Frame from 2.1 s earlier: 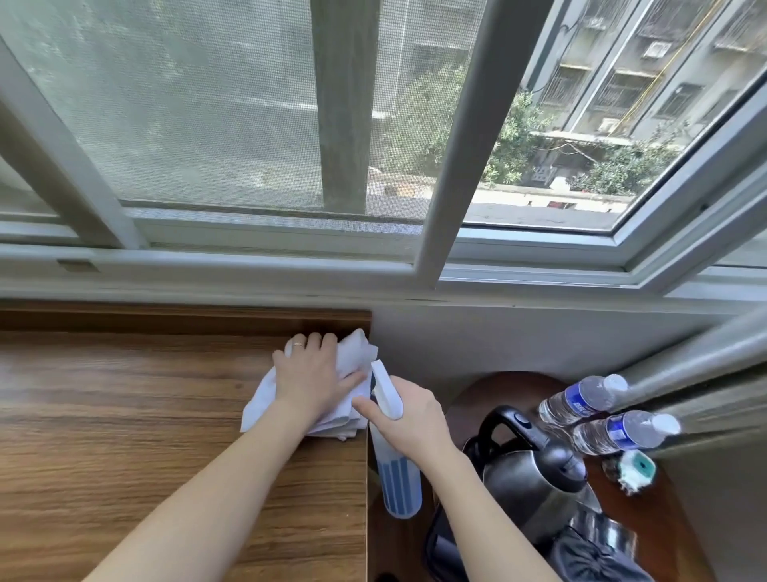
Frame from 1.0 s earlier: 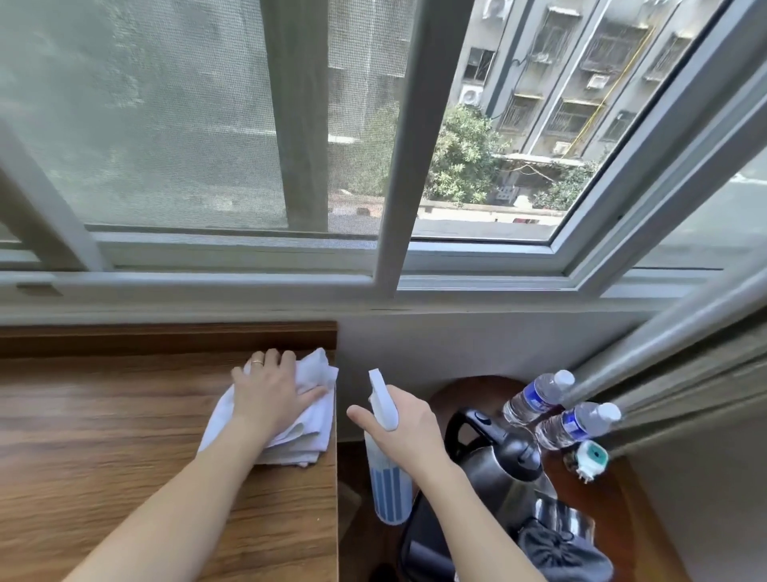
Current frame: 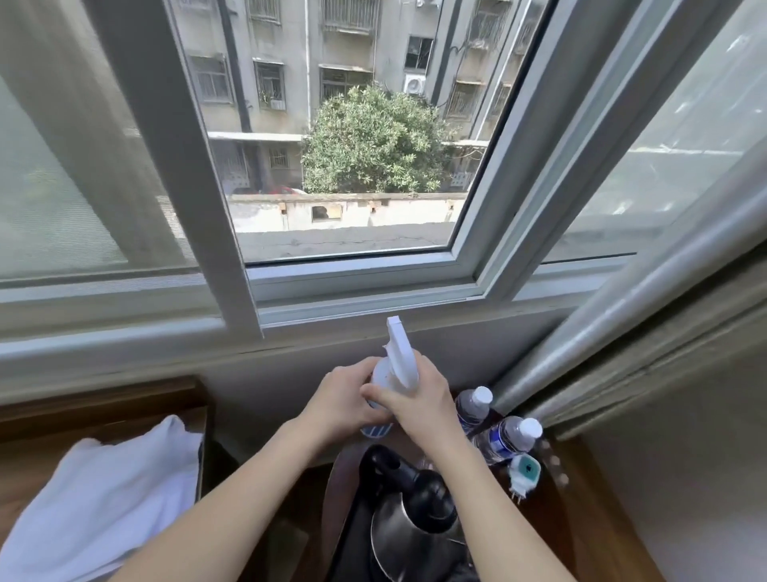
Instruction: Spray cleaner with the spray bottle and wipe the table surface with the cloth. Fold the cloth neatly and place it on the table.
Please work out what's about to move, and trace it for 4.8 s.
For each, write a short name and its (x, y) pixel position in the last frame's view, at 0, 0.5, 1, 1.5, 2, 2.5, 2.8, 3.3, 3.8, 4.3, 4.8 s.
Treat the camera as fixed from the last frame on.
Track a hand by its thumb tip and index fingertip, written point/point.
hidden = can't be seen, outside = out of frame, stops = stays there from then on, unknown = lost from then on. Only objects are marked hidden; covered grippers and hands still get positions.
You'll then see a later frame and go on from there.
white cloth: (105, 504) (105, 504) (105, 504) (105, 504) (105, 504) (105, 504) (141, 504) (136, 503) outside outside outside
spray bottle: (387, 386) (407, 399) (409, 408) (414, 404) (430, 401) stops
left hand: (393, 410)/(395, 374) (415, 412)/(420, 384) (416, 421)/(419, 390) (399, 423)/(391, 374) (291, 418)/(282, 376) (89, 452)/(79, 421) (94, 457)/(94, 414) (79, 468)/(73, 434) outside outside outside
right hand: (360, 390)/(385, 347) (399, 403)/(420, 371) (400, 415)/(420, 387) (401, 409)/(443, 376) (278, 414)/(316, 361) (106, 464)/(152, 406) (108, 447)/(141, 404) (118, 461)/(145, 416) outside outside outside

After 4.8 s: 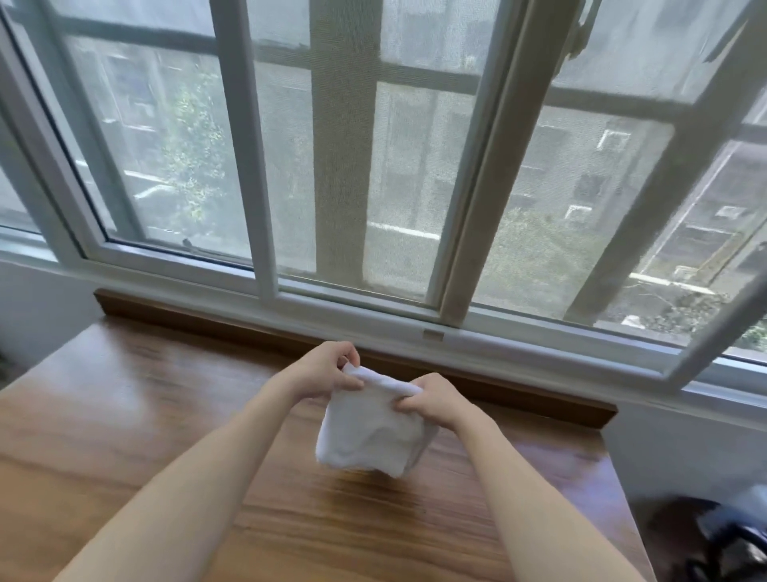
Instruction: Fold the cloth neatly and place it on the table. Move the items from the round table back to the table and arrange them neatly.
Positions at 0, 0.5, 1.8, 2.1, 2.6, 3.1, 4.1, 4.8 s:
white cloth: (372, 426) (352, 421) (353, 424) (353, 430) (354, 435) (354, 434) (358, 433) (363, 429)
left hand: (362, 385)/(355, 372) (344, 381)/(333, 368) (330, 369)/(334, 354) (330, 383)/(320, 364) (327, 384)/(335, 366) (344, 401)/(335, 361) (348, 427)/(348, 369) (349, 425)/(349, 367)
right hand: (391, 407)/(405, 412) (375, 405)/(397, 406) (381, 385)/(382, 389) (376, 384)/(377, 393) (382, 392)/(397, 397) (378, 386)/(395, 374) (342, 400)/(375, 381) (349, 397)/(379, 372)

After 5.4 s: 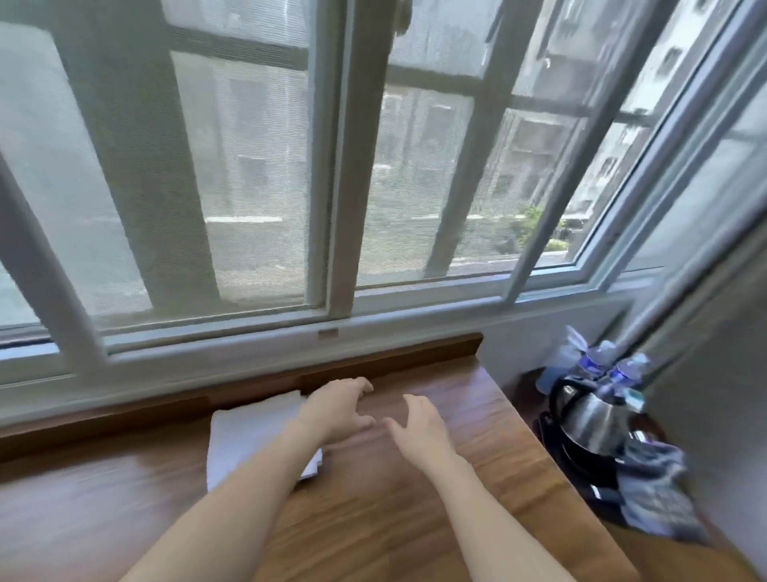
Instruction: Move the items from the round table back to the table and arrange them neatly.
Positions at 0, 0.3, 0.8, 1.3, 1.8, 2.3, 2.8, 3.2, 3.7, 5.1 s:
left hand: (377, 417)/(372, 381) (487, 428)/(477, 391) (612, 435)/(591, 401) (656, 399)/(635, 374) (629, 414)/(598, 398) (621, 433)/(591, 419) (709, 428)/(695, 431) (630, 367)/(627, 365) (563, 394)/(561, 417) (603, 447)/(552, 442)
right hand: (387, 414)/(406, 391) (489, 421)/(505, 402) (616, 426)/(626, 412) (669, 408)/(680, 405) (667, 417)/(675, 416) (656, 418)/(663, 416) (652, 406)/(658, 404) (655, 399)/(662, 397) (647, 434)/(670, 446) (656, 453)/(677, 478)

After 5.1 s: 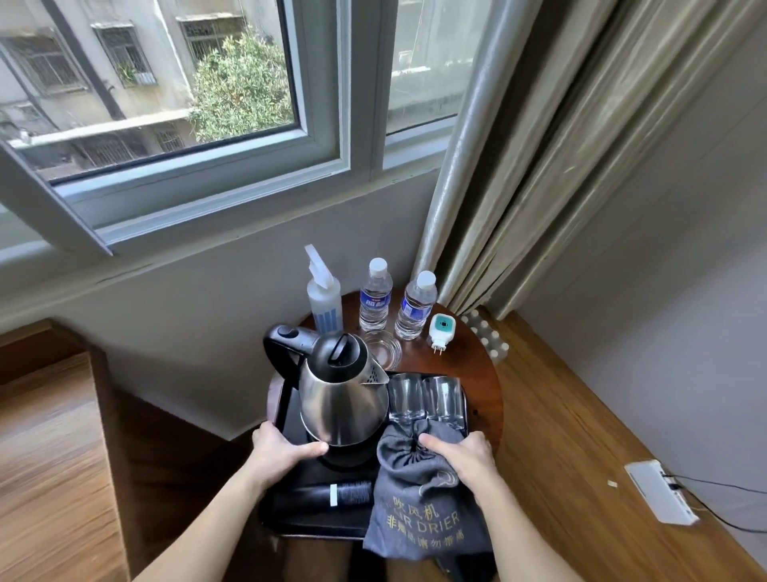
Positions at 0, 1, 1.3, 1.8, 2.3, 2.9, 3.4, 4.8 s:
black tray: (360, 470) (35, 512) outside outside hidden hidden hidden hidden
steel electric kettle: (342, 390) outside outside outside hidden hidden hidden hidden
grey hair dryer bag: (422, 494) (178, 504) (20, 555) outside hidden hidden hidden hidden
black roll with white label: (326, 496) outside outside outside hidden hidden hidden hidden
clear drinking glass: (445, 400) (146, 373) outside outside hidden hidden hidden hidden
clear drinking glass: (406, 397) (61, 383) outside outside hidden hidden hidden hidden
left hand: (327, 448)/(290, 433) outside outside unknown
right hand: (415, 434)/(465, 440) (76, 446)/(240, 396) outside/(106, 408) outside unknown

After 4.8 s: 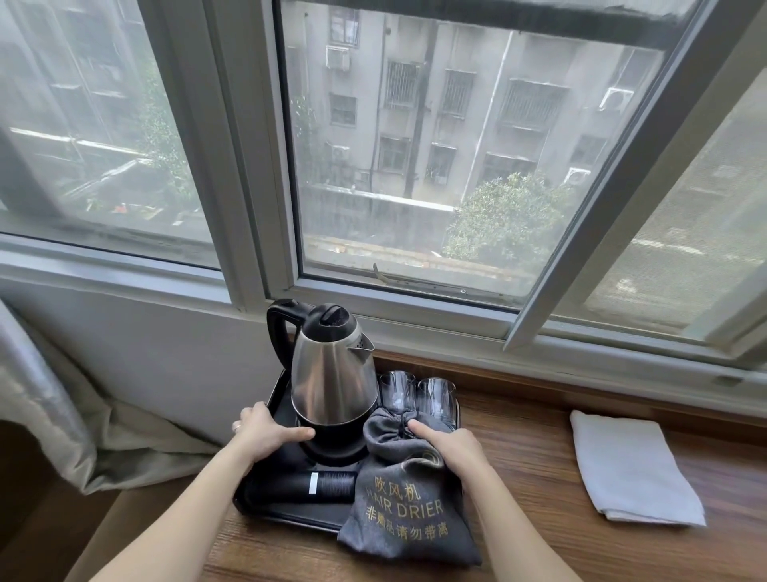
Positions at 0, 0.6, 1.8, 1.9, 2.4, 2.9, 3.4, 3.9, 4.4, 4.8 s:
steel electric kettle: (332, 367) (331, 370) (336, 381) (336, 384) (337, 392) stops
left hand: (316, 432)/(268, 413) (323, 418)/(284, 362) (333, 431)/(306, 355) (333, 435)/(306, 358) (332, 445)/(307, 365) (327, 460)/(301, 374) (324, 458)/(299, 372) (333, 453)/(294, 393) (455, 423)/(448, 390) (436, 384)/(447, 374)
right hand: (405, 418)/(443, 439) (359, 389)/(414, 343) (325, 426)/(364, 360) (328, 431)/(366, 363) (333, 438)/(369, 370) (331, 437)/(366, 368) (331, 436)/(366, 367) (361, 434)/(402, 357) (434, 390)/(458, 364) (456, 408)/(454, 390)

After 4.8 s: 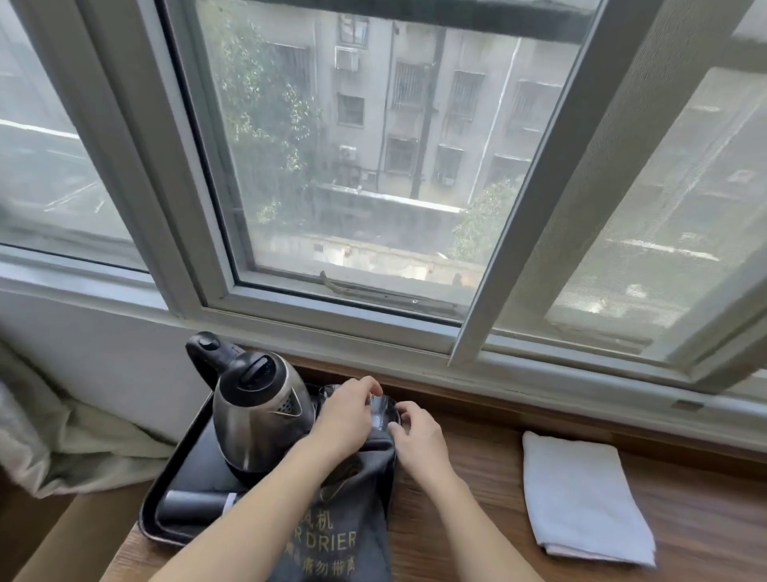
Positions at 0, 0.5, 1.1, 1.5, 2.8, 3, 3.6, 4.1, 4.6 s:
left hand: (366, 403)/(380, 391) (371, 440)/(369, 395) (367, 442)/(360, 392) (371, 440)/(377, 391) (365, 444)/(342, 414) (361, 446)/(336, 421) (337, 451)/(327, 414) (329, 453)/(321, 413) (330, 455)/(321, 413)
right hand: (391, 427)/(393, 408) (381, 455)/(367, 411) (379, 446)/(366, 408) (375, 431)/(374, 395) (359, 430)/(376, 409) (347, 415)/(374, 382) (318, 412)/(357, 384) (320, 413)/(358, 388) (319, 407)/(348, 378)

